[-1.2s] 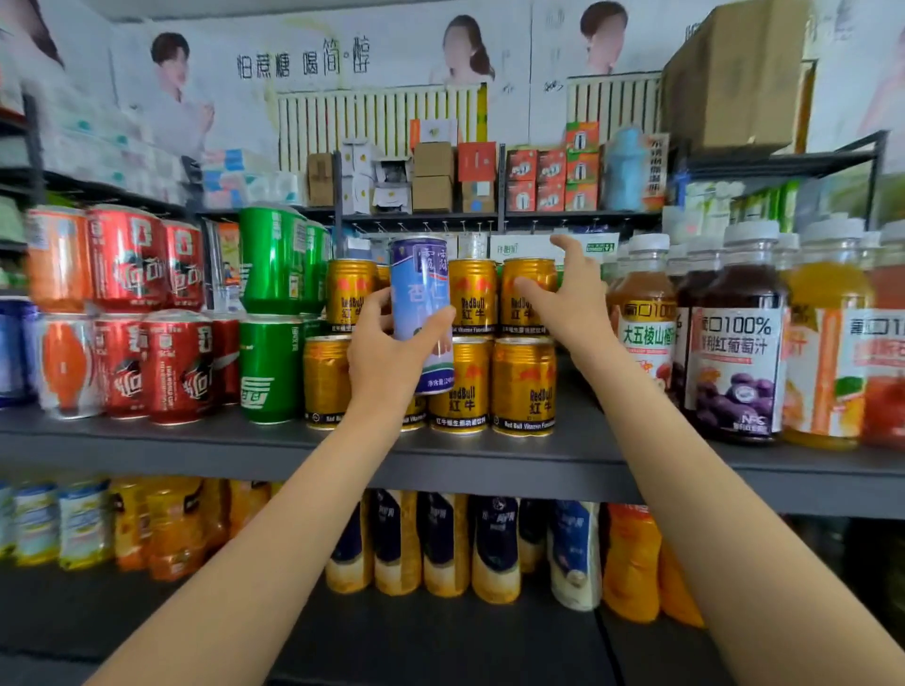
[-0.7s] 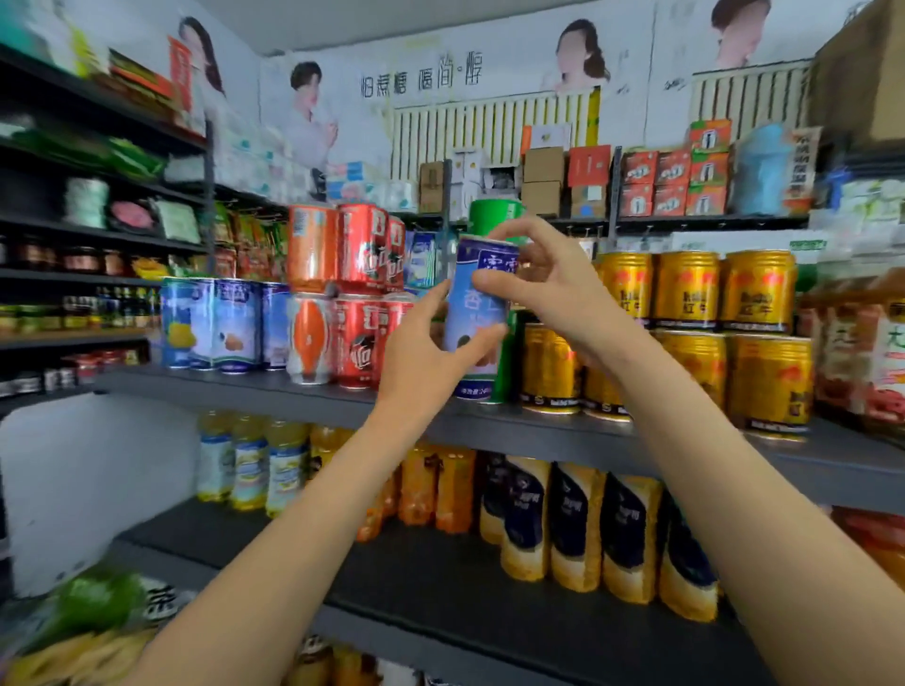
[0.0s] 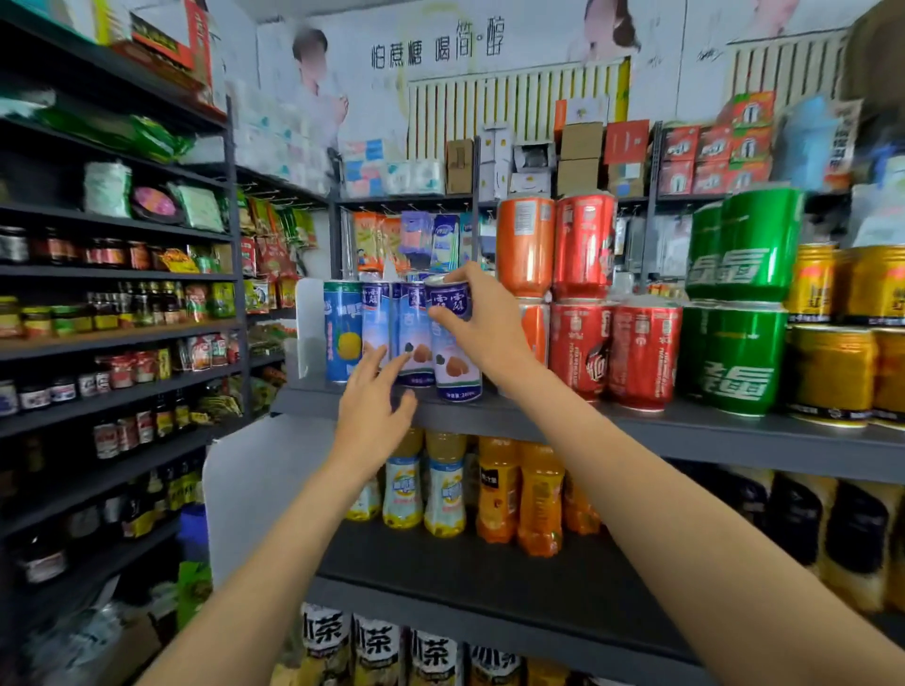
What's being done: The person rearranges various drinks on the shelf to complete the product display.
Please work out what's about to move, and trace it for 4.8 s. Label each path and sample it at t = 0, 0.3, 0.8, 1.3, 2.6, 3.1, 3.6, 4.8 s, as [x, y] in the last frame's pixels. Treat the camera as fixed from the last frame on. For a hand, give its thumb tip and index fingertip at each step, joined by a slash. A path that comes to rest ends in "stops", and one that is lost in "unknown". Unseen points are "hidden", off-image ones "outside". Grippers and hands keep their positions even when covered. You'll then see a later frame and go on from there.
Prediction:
blue and purple almond milk can: [454, 341] [459, 338] [472, 334] [473, 333] [473, 333] hidden hidden hidden
left hand: [411, 384]/[404, 344] [392, 355]/[375, 309] [413, 364]/[400, 320] [415, 370]/[418, 337] [692, 545]/[713, 517] outside outside outside
right hand: [429, 303]/[444, 279] [460, 363]/[455, 301] [486, 406]/[475, 379] [465, 362]/[430, 329] [838, 569]/[815, 531] outside outside outside

